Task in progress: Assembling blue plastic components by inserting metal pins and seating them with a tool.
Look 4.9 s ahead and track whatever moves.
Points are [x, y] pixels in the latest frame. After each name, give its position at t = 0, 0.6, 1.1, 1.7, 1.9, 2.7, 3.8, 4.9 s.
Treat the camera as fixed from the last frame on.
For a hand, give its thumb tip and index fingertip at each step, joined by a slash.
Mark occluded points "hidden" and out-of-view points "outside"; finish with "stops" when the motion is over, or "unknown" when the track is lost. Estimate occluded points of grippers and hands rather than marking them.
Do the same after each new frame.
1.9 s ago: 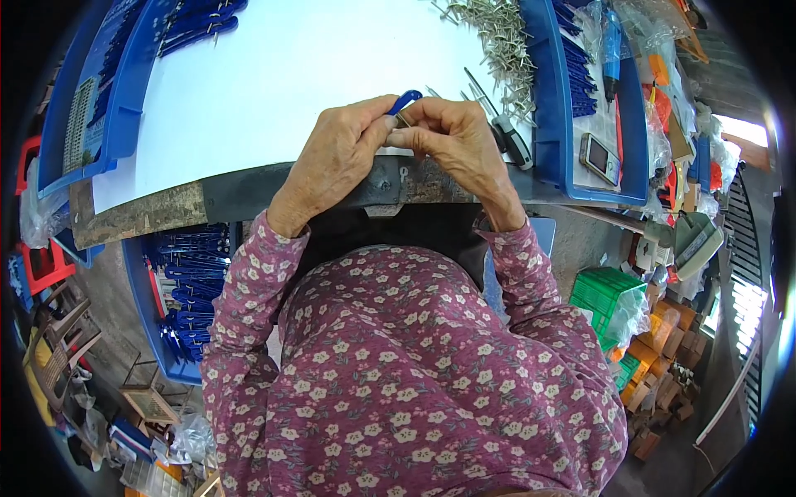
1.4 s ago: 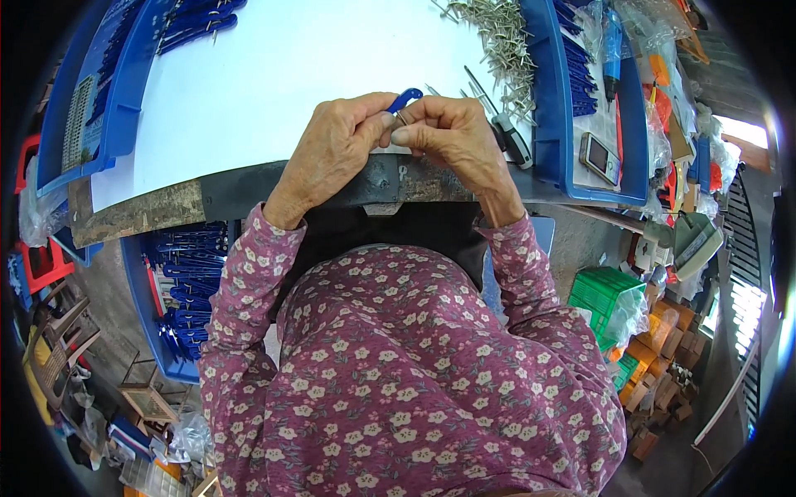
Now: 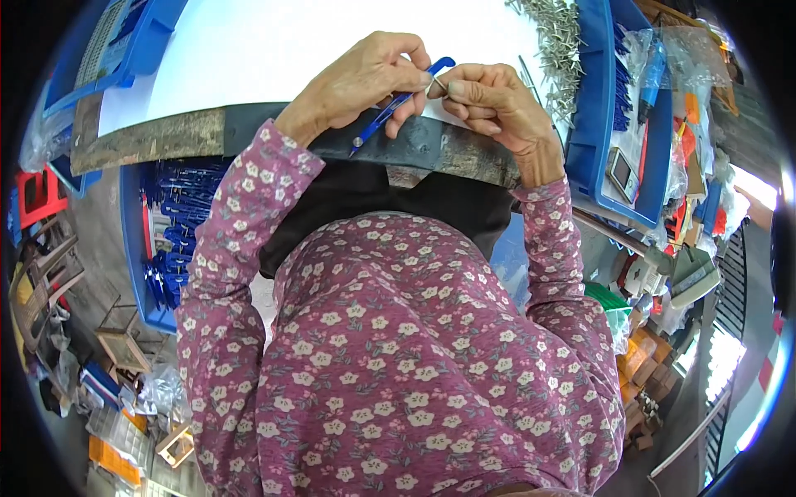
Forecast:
blue plastic compass leg: [393, 106] [395, 102] [397, 99] [394, 99] [390, 98] [459, 33] [462, 52] [460, 47]
metal pin with wheel: [439, 84] [434, 87] [432, 84] [430, 87] [424, 80] [475, 65] [463, 76] [477, 72]
left hand: [432, 72]/[427, 82] [428, 77]/[425, 84] [428, 75]/[424, 82] [426, 77]/[423, 84] [419, 70]/[418, 79] [470, 43]/[470, 52] [467, 62]/[464, 61] [467, 56]/[462, 68]
right hand: [450, 82]/[431, 87] [422, 105]/[431, 96] [432, 91]/[431, 99] [438, 90]/[432, 98] [422, 93]/[424, 92] [496, 63]/[489, 51] [451, 82]/[470, 84] [466, 76]/[470, 71]

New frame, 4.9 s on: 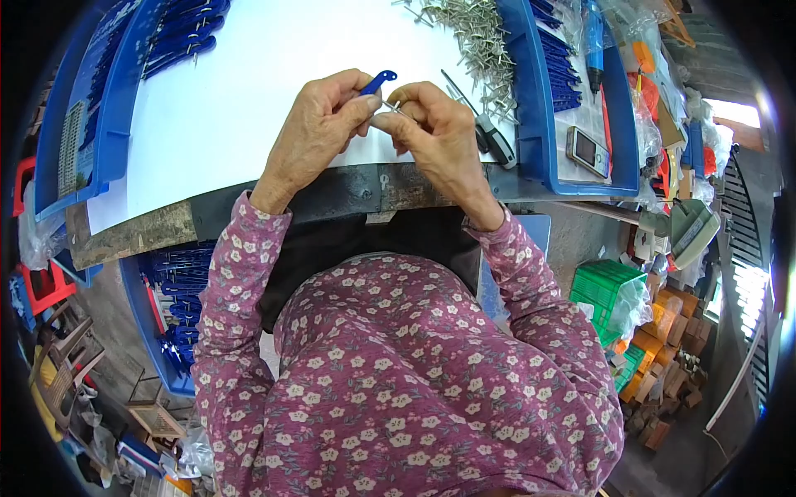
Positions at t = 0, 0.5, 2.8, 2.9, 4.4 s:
blue plastic compass leg: [371, 88] [353, 102] [348, 117] stops
left hand: [378, 96]/[381, 106] [366, 94]/[380, 100] [342, 85]/[370, 89] [343, 85]/[370, 88] [358, 92]/[361, 91]
right hand: [383, 115]/[388, 108] [384, 110]/[385, 104] [399, 115]/[387, 94] [397, 115]/[385, 95] [379, 133]/[366, 89]

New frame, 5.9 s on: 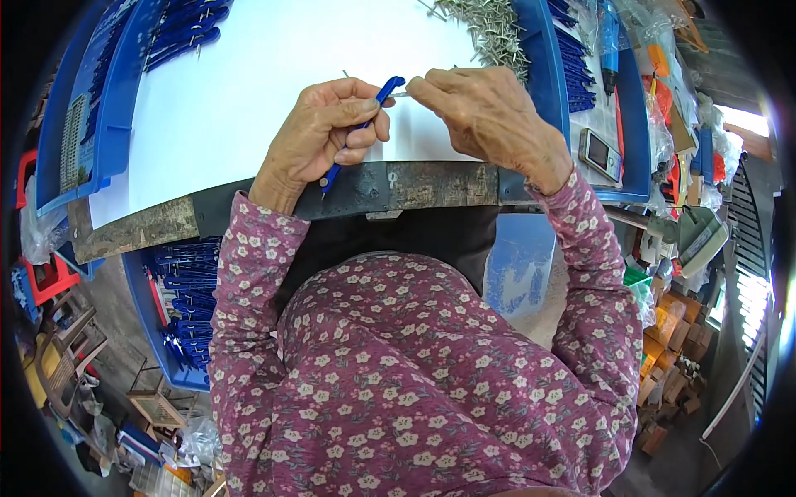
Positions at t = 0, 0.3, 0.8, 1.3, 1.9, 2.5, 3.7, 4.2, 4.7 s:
blue plastic compass leg: [359, 127] [360, 128] [360, 135] [359, 135] [370, 88] [338, 107] [313, 108] [339, 105] [358, 111]
metal pin with wheel: [346, 75] [346, 75] [346, 75] [346, 75] hidden hidden [355, 80] [372, 92] [390, 93]
small flat metal tool: [402, 94] [405, 98] [408, 105] [405, 106] [392, 95] [384, 99] [403, 75] stops
left hand: [371, 97]/[382, 104] [369, 103]/[388, 109] [373, 111]/[388, 118] [381, 110]/[388, 115] [378, 97]/[382, 87] [339, 75]/[359, 72] [304, 76]/[326, 73] [336, 71]/[360, 77] [362, 79]/[382, 86]
right hand: [447, 102]/[420, 89] [446, 100]/[420, 89] [446, 105]/[430, 97] [452, 114]/[424, 100] [412, 110]/[397, 96] [405, 118]/[396, 103] [357, 90]/[368, 78] [391, 92]/[376, 95] [403, 91]/[387, 101]

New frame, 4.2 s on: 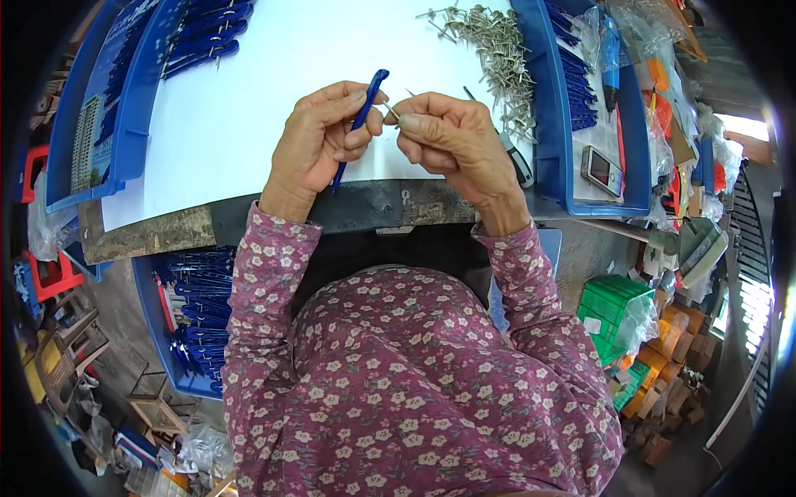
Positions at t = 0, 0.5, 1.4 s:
blue plastic compass leg: [357, 124] [375, 130] [391, 114]
metal pin with wheel: [394, 116] [407, 117] [412, 123]
left hand: [355, 91]/[377, 97] [379, 100]/[398, 106] [406, 121]/[405, 114]
right hand: [408, 114]/[393, 116] [418, 112]/[402, 121] [422, 121]/[409, 129]

